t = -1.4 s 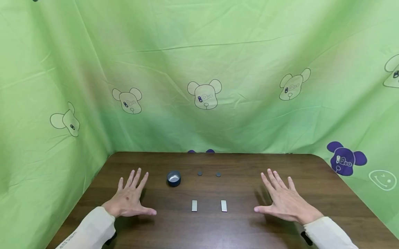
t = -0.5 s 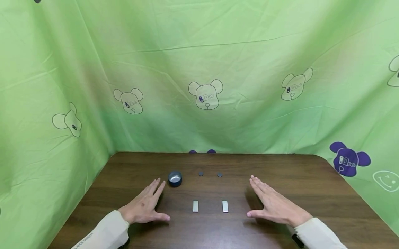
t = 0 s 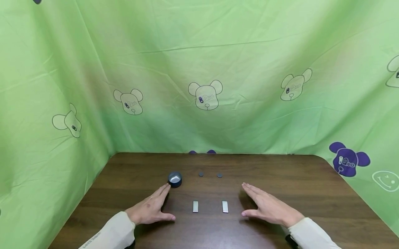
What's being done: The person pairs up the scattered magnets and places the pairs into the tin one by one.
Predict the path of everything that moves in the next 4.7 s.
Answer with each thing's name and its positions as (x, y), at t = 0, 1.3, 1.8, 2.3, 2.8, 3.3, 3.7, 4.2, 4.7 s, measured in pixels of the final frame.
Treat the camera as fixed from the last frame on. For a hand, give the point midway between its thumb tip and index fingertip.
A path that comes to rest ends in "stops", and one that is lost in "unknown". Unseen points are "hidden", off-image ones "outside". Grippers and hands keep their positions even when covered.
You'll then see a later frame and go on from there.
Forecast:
silver rectangular magnet: (196, 206) (196, 206) (196, 205) (199, 205) (203, 204) stops
silver rectangular magnet: (225, 206) (225, 206) (224, 206) (219, 206) (216, 205) (211, 204) stops
left hand: (184, 200) (201, 204) (206, 206) (209, 205) (213, 204) (215, 204) (203, 197) (187, 180) (183, 179)
right hand: (253, 199) (237, 203) (233, 207) (228, 206) (224, 205) (219, 205) (218, 205) (219, 206) (220, 208)

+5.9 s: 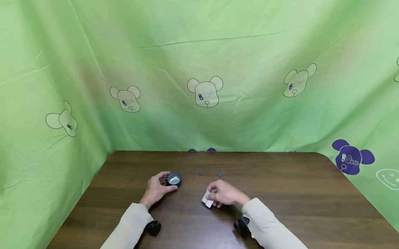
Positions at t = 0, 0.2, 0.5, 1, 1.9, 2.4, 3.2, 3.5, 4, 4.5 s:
silver rectangular magnet: (206, 198) (201, 187) (197, 179) (189, 176) (177, 177) (173, 179) stops
silver rectangular magnet: (209, 201) (203, 191) (198, 185) (190, 181) (177, 181) (175, 183) (174, 182) (174, 182) (174, 182) hidden
left hand: (185, 180) (185, 182) (185, 183) (185, 183) (185, 182) (185, 182) (185, 183) (185, 183) (189, 178) (204, 171)
right hand: (217, 198) (213, 188) (208, 181) (202, 176) (189, 176) (186, 178) (192, 173) (197, 172) (215, 172) (228, 173)

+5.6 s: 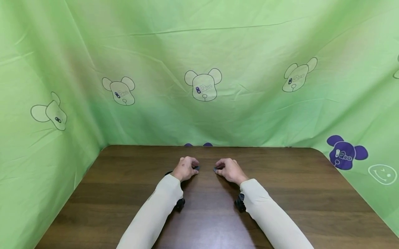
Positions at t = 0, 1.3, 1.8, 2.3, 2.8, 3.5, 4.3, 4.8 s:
small dark round magnet: (197, 168) (203, 173) stops
small dark round magnet: (215, 169) (208, 174) stops
left hand: (210, 169) (213, 172) (214, 173) (206, 166) (189, 171) (185, 179) stops
right hand: (226, 169) (218, 172) stops

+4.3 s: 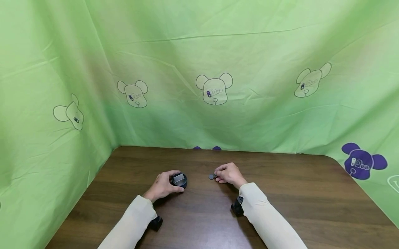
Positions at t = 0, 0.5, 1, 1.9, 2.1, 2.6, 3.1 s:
small dark round magnet: (211, 177) (212, 178) (211, 179) (197, 173) (195, 174) (189, 174) (183, 176)
small dark round magnet: (216, 176) (215, 176) (214, 176) (201, 173) (198, 173) (192, 174) (186, 175)
right hand: (226, 173) (224, 176) (224, 177) (208, 173) (206, 173) (200, 174) (195, 175)

